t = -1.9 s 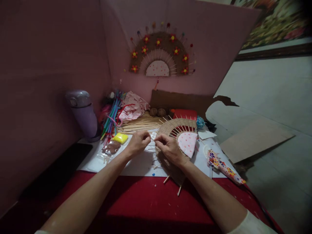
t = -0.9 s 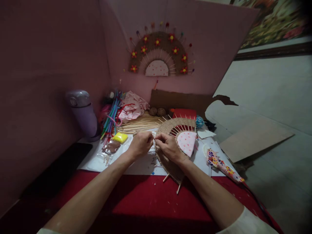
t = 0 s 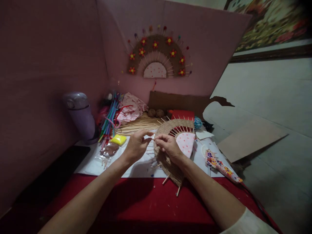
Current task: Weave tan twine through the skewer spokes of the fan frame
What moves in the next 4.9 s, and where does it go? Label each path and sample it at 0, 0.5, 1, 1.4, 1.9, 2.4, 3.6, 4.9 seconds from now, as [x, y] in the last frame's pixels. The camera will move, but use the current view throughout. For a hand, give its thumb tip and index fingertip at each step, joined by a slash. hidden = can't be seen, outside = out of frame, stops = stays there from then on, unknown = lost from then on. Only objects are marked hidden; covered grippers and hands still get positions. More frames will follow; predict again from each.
left hand: [153, 139]/[155, 136] [151, 142]/[153, 144] [153, 141]/[152, 145] [151, 143]/[153, 145] [152, 141]/[153, 142] [154, 136]/[150, 141] [156, 142]/[155, 145] [155, 137]/[152, 140]
right hand: [156, 139]/[155, 141] [155, 140]/[156, 143] [156, 141]/[152, 140] [155, 144]/[153, 145] [162, 136]/[161, 138] [144, 187]/[146, 194] [157, 142]/[155, 143] [132, 233]/[143, 230]

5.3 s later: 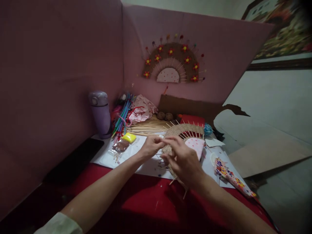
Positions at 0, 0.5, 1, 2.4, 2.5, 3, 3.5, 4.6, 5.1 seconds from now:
tan twine: [163, 142] [163, 141] [160, 136] [162, 133] [163, 133] [165, 141] [162, 135] [163, 139] [161, 140]
left hand: [170, 143]/[168, 148] [165, 141]/[164, 143] [143, 132]/[145, 134] [149, 127]/[148, 130] [149, 127]/[148, 129] [161, 139]/[160, 142] [146, 129]/[146, 131] [157, 137]/[159, 139] [158, 133]/[160, 132]
right hand: [163, 157]/[160, 145] [164, 144]/[162, 139] [176, 139]/[175, 144] unknown

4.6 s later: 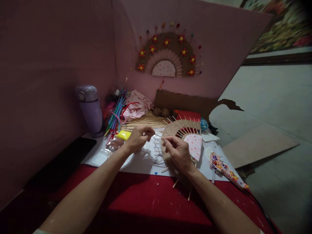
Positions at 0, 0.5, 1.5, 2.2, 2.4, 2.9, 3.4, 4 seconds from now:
tan twine: [159, 136] [157, 138] [162, 141] [157, 135] [149, 131] [141, 125] [153, 133] [156, 134]
left hand: [153, 134]/[154, 136] [153, 130]/[156, 128] [159, 142]/[162, 145] [156, 132]/[155, 135] [151, 126]/[150, 129] [138, 125]/[143, 122] [152, 129]/[153, 133] [153, 133]/[155, 135]
right hand: [165, 140]/[163, 141] [167, 143]/[163, 141] [165, 144]/[162, 142] [173, 141]/[174, 150] [165, 209]/[151, 208] [173, 145]/[171, 148] unknown

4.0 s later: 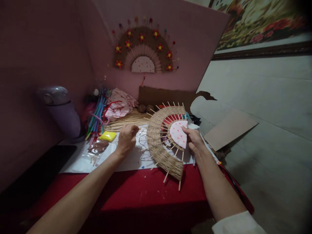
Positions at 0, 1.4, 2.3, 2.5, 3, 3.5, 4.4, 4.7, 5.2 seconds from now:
woven fan frame with skewer spokes: [165, 136] hidden [167, 143] [166, 143] [165, 143] [167, 143] [166, 143] stops
tan twine: [139, 131] [142, 136] [138, 138] [138, 136] [138, 135] [137, 136] [140, 135] [137, 132] [137, 133]

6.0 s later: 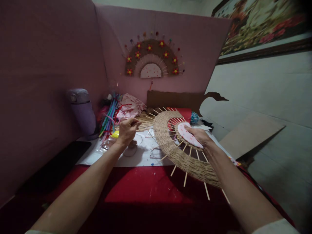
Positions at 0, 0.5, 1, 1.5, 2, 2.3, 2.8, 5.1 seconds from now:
woven fan frame with skewer spokes: [176, 144] [173, 144] [174, 145] [174, 147] [174, 146] [173, 147] [173, 148] [171, 114]
left hand: [141, 122]/[140, 124] [146, 127]/[143, 131] [143, 126]/[143, 126] [140, 124]/[139, 124] [142, 126]/[142, 126] [146, 130]/[145, 128] [141, 125]/[140, 126] [153, 141]/[153, 136]
right hand: [183, 127]/[185, 132] [181, 126]/[181, 131] [180, 129]/[182, 132] [179, 130]/[182, 135] [179, 129]/[180, 134] [178, 130]/[178, 133] [178, 131]/[177, 134] [182, 123]/[181, 124]

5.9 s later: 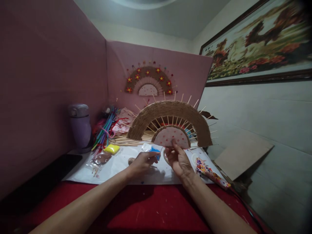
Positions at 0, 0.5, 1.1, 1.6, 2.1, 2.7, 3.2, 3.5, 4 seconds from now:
woven fan frame with skewer spokes: [171, 124] [156, 126] [141, 131] [142, 134] [142, 135] [143, 138] [139, 135] stops
tan twine: [158, 155] [178, 157] [170, 152] [171, 152] [169, 150] [168, 148] [165, 146] stops
left hand: [158, 159]/[161, 155] [152, 139]/[158, 141] [123, 127]/[130, 124] [124, 129]/[129, 126] [126, 131]/[131, 129] [132, 135]/[133, 133] [128, 132]/[129, 129] stops
right hand: [171, 142]/[175, 143] [157, 149]/[158, 148] [162, 151]/[162, 151] [172, 147]/[168, 143] [169, 145]/[169, 147] [164, 149]/[166, 150] stops

